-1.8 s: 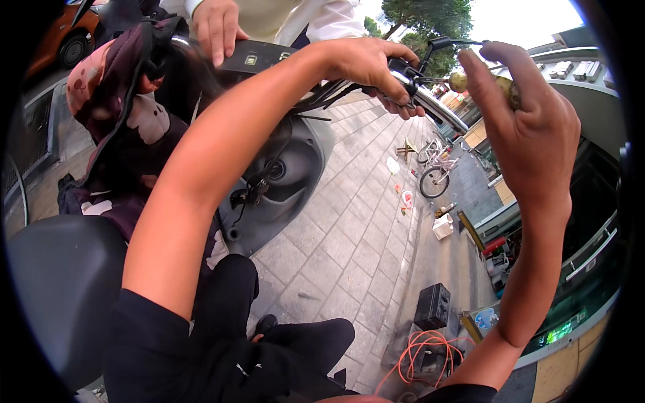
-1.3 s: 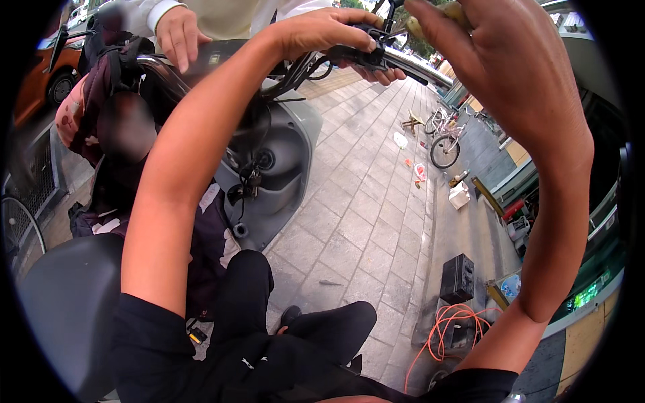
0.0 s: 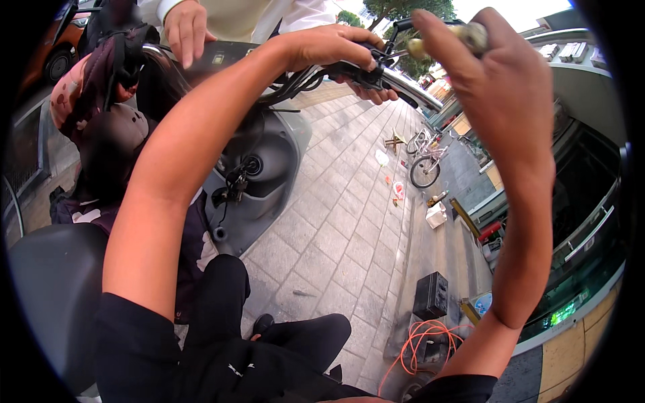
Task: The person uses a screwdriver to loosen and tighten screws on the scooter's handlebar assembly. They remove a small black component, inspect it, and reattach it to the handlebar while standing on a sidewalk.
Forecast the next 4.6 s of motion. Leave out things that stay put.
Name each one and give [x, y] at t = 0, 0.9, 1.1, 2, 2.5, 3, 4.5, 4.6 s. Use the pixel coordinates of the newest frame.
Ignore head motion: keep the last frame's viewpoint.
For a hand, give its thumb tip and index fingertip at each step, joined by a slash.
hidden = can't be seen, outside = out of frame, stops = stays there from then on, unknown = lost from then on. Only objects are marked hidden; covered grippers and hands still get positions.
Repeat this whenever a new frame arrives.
yellow-handled screwdriver: [423, 46] [401, 297] [386, 295] [380, 158] [364, 155] [372, 186] [409, 104] [396, 103]
left hand: [372, 66]/[383, 54] [367, 64]/[379, 53] [359, 63]/[372, 52] [377, 74]/[390, 59] [369, 86]/[387, 60] stops
right hand: [455, 46]/[440, 6] [448, 374]/[438, 359] [441, 367]/[430, 351] [383, 84]/[387, 98] [383, 85]/[371, 95] [375, 172]/[388, 138] [426, 128]/[436, 108] [418, 130]/[420, 112]

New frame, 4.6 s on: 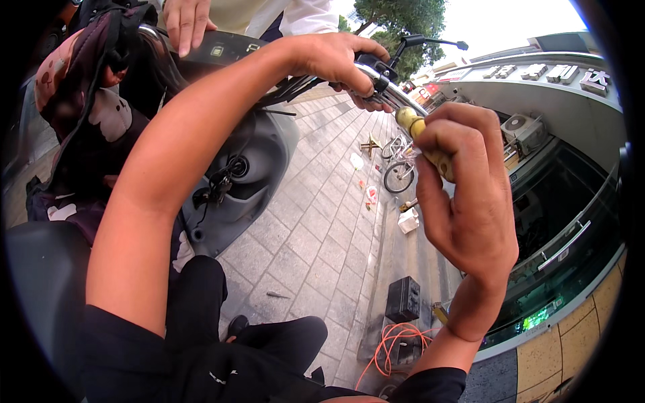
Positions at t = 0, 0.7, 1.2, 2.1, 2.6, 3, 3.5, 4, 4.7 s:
yellow-handled screwdriver: [413, 124] [423, 129] [420, 126] [423, 117] [411, 117] [425, 111] [414, 101] [419, 96] [420, 94]
left hand: [369, 95]/[384, 67] [368, 96]/[384, 66] [369, 97]/[385, 67] [363, 97]/[383, 65] [365, 103]/[384, 67] [369, 106]/[390, 67] [370, 107]/[391, 68] [371, 105]/[392, 67] [370, 85]/[393, 44]
right hand: [429, 152]/[437, 137] [439, 141]/[442, 123] [428, 151]/[438, 115] [437, 136]/[438, 108] [435, 151]/[434, 120] [432, 125]/[446, 101] [436, 127]/[434, 90] [428, 98]/[444, 81] [438, 118]/[443, 85]

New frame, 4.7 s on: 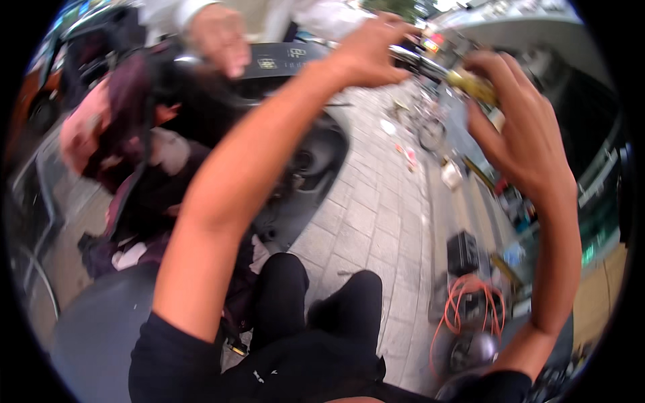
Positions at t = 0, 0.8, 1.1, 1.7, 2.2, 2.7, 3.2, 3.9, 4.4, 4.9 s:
yellow-handled screwdriver: [462, 80] [453, 83] [456, 84] [461, 87] [466, 91] [461, 87] [463, 90] [167, 75] [516, 102] [486, 94]
black brake lever assembly with mirror mount: [411, 56] [412, 59] [412, 59] [418, 66] stops
left hand: [409, 70]/[417, 28] [58, 156]/[60, 138] [131, 68]/outside [408, 85]/[408, 43] [415, 83]/[418, 47] [418, 83]/[412, 48] [421, 85]/[416, 49] [437, 95]/[436, 61] [419, 83]/[416, 48] [416, 84]/[412, 48]
right hand: [480, 97]/[477, 69] [490, 106]/[470, 84] [465, 95]/[473, 78] [464, 86]/[469, 72] [479, 106]/[479, 78] [476, 105]/[477, 79] [470, 105]/[478, 89] [211, 116]/[176, 63] [526, 134]/[543, 111] [493, 113]/[503, 97]

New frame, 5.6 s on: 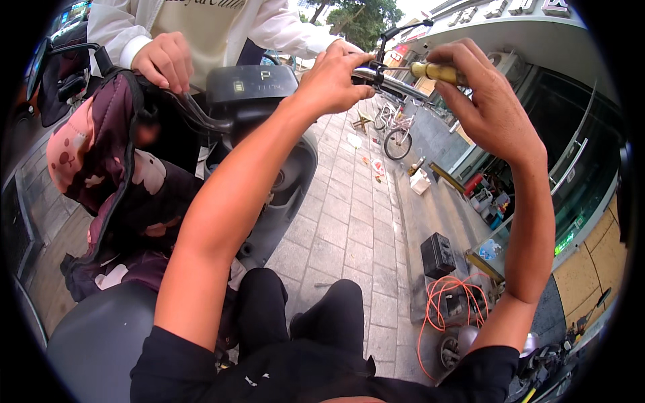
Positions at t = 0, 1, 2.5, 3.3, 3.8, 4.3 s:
left hand: [369, 88]/[368, 54] [361, 60]/[353, 32] [372, 91]/[376, 60] [375, 92]/[377, 59] [376, 88]/[378, 60] [381, 90]/[384, 58]
right hand: [446, 82]/[440, 60] [442, 72]/[455, 60] [427, 71]/[432, 54] [437, 64]/[453, 71] [435, 66]/[448, 73] [441, 67]/[448, 59]

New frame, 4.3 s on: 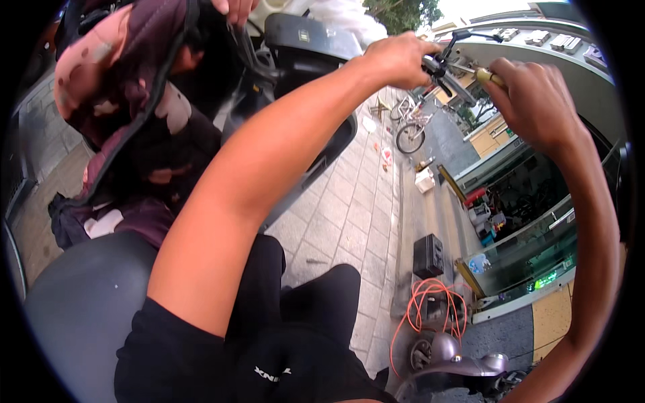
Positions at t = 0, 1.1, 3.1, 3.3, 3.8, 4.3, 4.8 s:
yellow-handled screwdriver: [484, 76] [491, 65] [483, 71] [485, 73] [480, 65] [458, 146] [421, 227]
black brake lever assembly with mirror mount: [435, 64] [438, 60] [431, 56] [439, 61] [434, 57] [432, 53] [424, 55]
left hand: [431, 72]/[440, 44] [431, 73]/[437, 48] [426, 68]/[433, 42] [428, 69]/[436, 45] [425, 71]/[437, 43] [431, 68]/[442, 46] [415, 72]/[427, 42]
right hand: [501, 71]/[507, 66] [503, 61]/[511, 78] [488, 75]/[498, 68] [495, 76]/[498, 66] [482, 72]/[499, 69] [480, 61]/[499, 71] [408, 226]/[421, 211]

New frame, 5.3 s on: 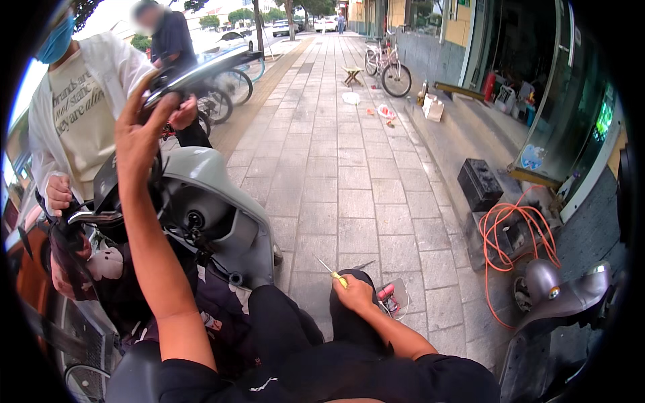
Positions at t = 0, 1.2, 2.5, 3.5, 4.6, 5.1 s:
yellow-handled screwdriver: [338, 277] [297, 143] [141, 124] [188, 86] [384, 239] hidden
black brake lever assembly with mirror mount: [164, 85] [174, 83] [192, 75] [200, 62] hidden hidden
left hand: [168, 101]/[158, 77] [188, 106]/[169, 69] [204, 96]/[181, 58] [211, 82]/[191, 46] unknown
right hand: [334, 282]/[340, 281] [307, 167]/[308, 138] [154, 111]/[134, 107] [201, 72]/[196, 60] [385, 251]/[391, 237] [357, 309]/[363, 298]

